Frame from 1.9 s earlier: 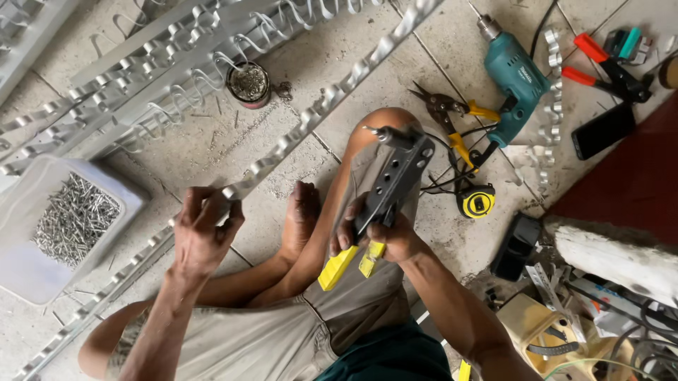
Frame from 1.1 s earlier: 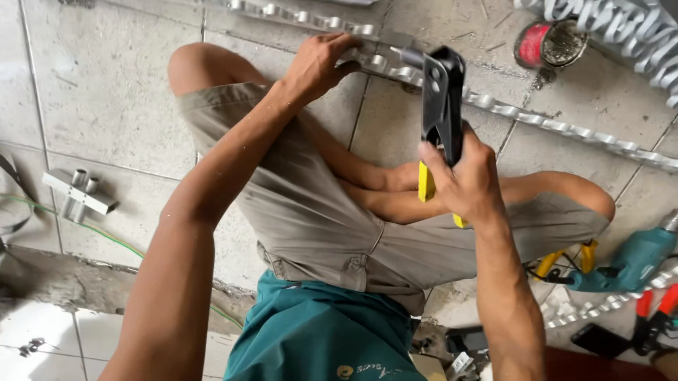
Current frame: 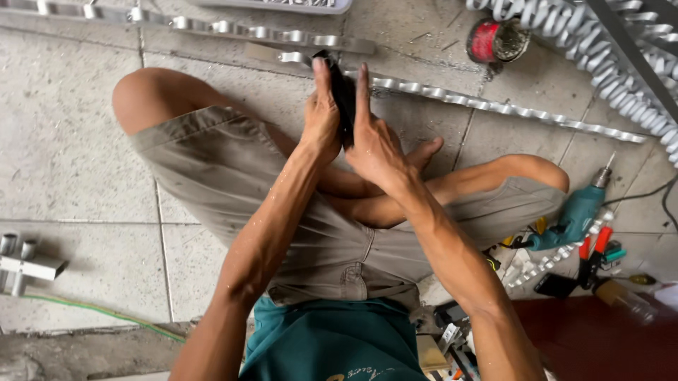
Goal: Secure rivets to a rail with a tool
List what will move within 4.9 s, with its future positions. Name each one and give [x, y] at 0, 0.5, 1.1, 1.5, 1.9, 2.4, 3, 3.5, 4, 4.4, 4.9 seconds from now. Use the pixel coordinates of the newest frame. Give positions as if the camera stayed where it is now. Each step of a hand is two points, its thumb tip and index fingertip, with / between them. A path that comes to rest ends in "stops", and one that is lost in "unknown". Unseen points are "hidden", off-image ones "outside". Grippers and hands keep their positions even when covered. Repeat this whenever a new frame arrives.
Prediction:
black hand riveter with yellow grips: [344, 106] [350, 112] [349, 113] [348, 113] [352, 113] [345, 116] [347, 116] [350, 110] [312, 126] [289, 174] [275, 148]
left hand: [320, 60]/[334, 101] [313, 58]/[344, 86] [311, 65]/[344, 85] [310, 64]/[343, 86] [302, 63]/[342, 81] [293, 67]/[343, 86] [308, 64]/[344, 94] [286, 73]/[352, 71] [311, 82]/[313, 78] [271, 165]/[279, 163] [304, 164]/[293, 140]
right hand: [349, 141]/[368, 68] [362, 154]/[380, 160] [365, 155]/[374, 151] [358, 152]/[366, 149] [350, 162]/[370, 160] [353, 146]/[363, 152] [351, 158]/[374, 126] [357, 142]/[366, 145] [310, 175]/[316, 166] outside outside

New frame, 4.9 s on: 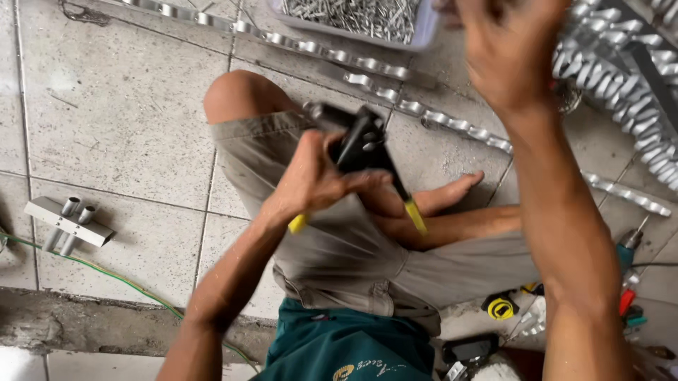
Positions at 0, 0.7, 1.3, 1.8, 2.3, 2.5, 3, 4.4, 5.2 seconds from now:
black hand riveter with yellow grips: [362, 159] [414, 185] [476, 167] [427, 152] [398, 136] [403, 135] [399, 133] [399, 149] [354, 210]
left hand: [388, 178]/[377, 154] [457, 198]/[433, 185] [400, 102]/[400, 94] [396, 98]/[394, 98] [383, 102]/[393, 118] [373, 91]/[392, 118] [371, 88]/[397, 116] [359, 87]/[413, 109] [358, 204]/[345, 208]
right hand: outside [500, 222]/[539, 177] [454, 181]/[464, 163] [418, 158]/[424, 150] [394, 150]/[396, 150] [407, 168]/[421, 165] [401, 161]/[410, 164] [395, 175]/[402, 183] outside

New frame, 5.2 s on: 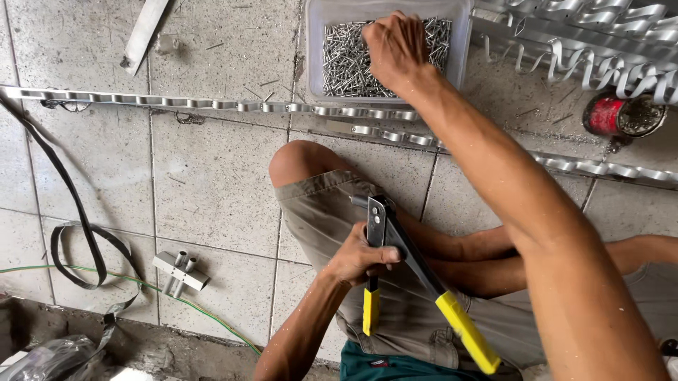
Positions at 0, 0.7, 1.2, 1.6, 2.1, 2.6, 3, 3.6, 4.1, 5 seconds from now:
black hand riveter with yellow grips: [397, 259] [440, 231] [432, 228] [516, 231] [477, 190] [466, 182] [444, 179] [447, 182] [444, 178] [447, 187]
silver blind rivet: hidden [593, 259] [561, 247] [474, 182] [431, 148] hidden hidden hidden hidden hidden
left hand: [400, 254]/[389, 257] [473, 244]/[460, 223] [469, 239]/[456, 220] [563, 273]/[543, 214] [434, 147]/[428, 140] [429, 142]/[425, 139] [425, 159]/[416, 147] [414, 138]/[445, 157] stops
right hand: [384, 40]/[380, 62] [578, 258]/[604, 251] [557, 244]/[574, 238] [479, 259]/[479, 258] [467, 197]/[481, 184] [454, 188]/[466, 177] [439, 192]/[462, 137] [453, 216]/[463, 217] [447, 207]/[455, 209] [437, 226]/[466, 200]

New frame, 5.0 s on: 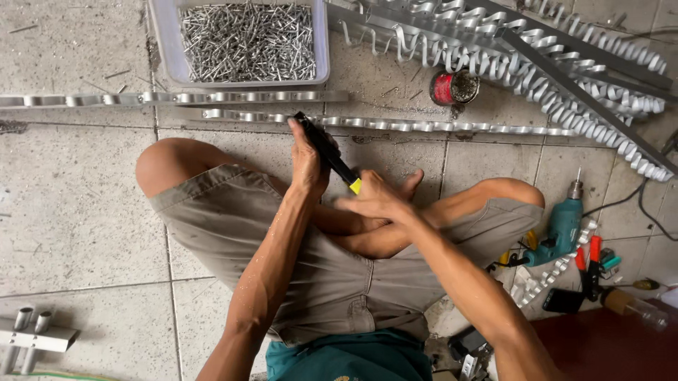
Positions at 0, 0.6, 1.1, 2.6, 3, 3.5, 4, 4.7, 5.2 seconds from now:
black hand riveter with yellow grips: [337, 162] [336, 171] [281, 202] [338, 201] [398, 184] [361, 161] [333, 154] [332, 158] [330, 160]
silver blind rivet: hidden hidden hidden hidden [356, 121] [315, 127] hidden hidden hidden
left hand: [298, 115]/[326, 136] [295, 127]/[336, 140] [274, 203]/[260, 189] [359, 189]/[354, 189] [402, 192]/[390, 146] [307, 127]/[312, 122] [283, 131]/[293, 117] [300, 120]/[330, 138] [296, 121]/[327, 137]
right hand: [335, 201]/[356, 174] [337, 199]/[350, 207] [259, 57]/[251, 36] [416, 191]/[421, 178] [377, 220]/[382, 214] [353, 172]/[367, 157] [329, 168]/[335, 130] [337, 184]/[344, 185] [338, 192]/[344, 188]

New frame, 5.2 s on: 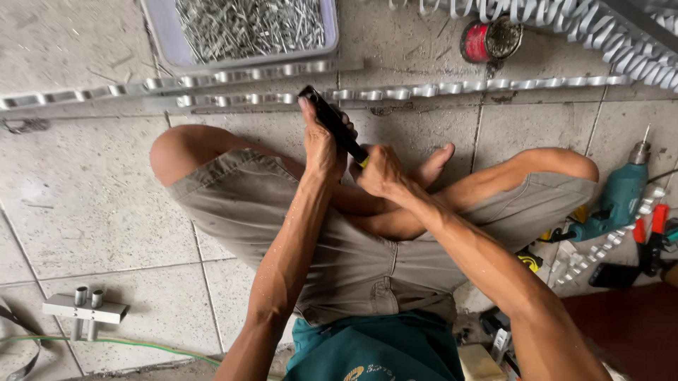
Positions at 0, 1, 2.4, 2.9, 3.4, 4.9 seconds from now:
black hand riveter with yellow grips: [342, 135] [343, 136] [308, 234] [311, 225] [324, 175] [385, 138]
aluminium rail with wavy strip: [403, 93] [403, 93] [403, 93] [403, 93] [403, 93] [353, 97]
left hand: [300, 96]/[336, 111] [292, 95]/[332, 109] [310, 226]/[298, 216] [331, 228]/[307, 232] [349, 198]/[319, 182] [318, 111]/[318, 97]

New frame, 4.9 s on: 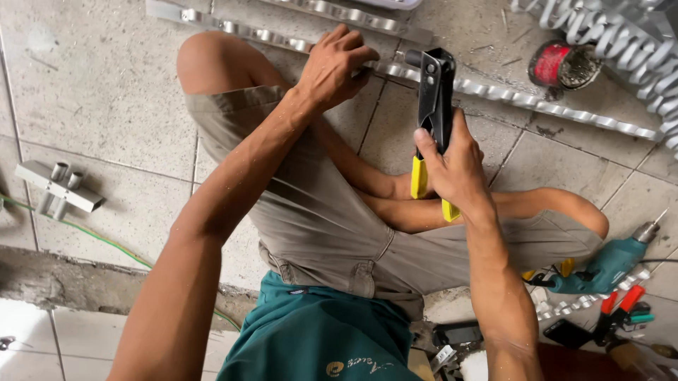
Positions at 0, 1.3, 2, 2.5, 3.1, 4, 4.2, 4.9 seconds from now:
black hand riveter with yellow grips: [434, 122] [390, 97] [389, 106] [393, 107] [390, 109] [388, 109] [384, 104] [228, 17]
aluminium rail with wavy strip: [408, 73] [408, 57] stops
left hand: [371, 71]/[377, 57] [369, 42]/[379, 76] [368, 41]/[395, 79] [361, 42]/[391, 76] [360, 43]/[391, 76] [358, 27]/[388, 68] [340, 29]/[392, 61] outside
right hand: [420, 133]/[438, 129] [380, 136]/[424, 63] [380, 147]/[394, 142] [386, 147]/[400, 138] [387, 149]/[400, 130] [375, 150]/[390, 146] [383, 140]/[395, 135] outside

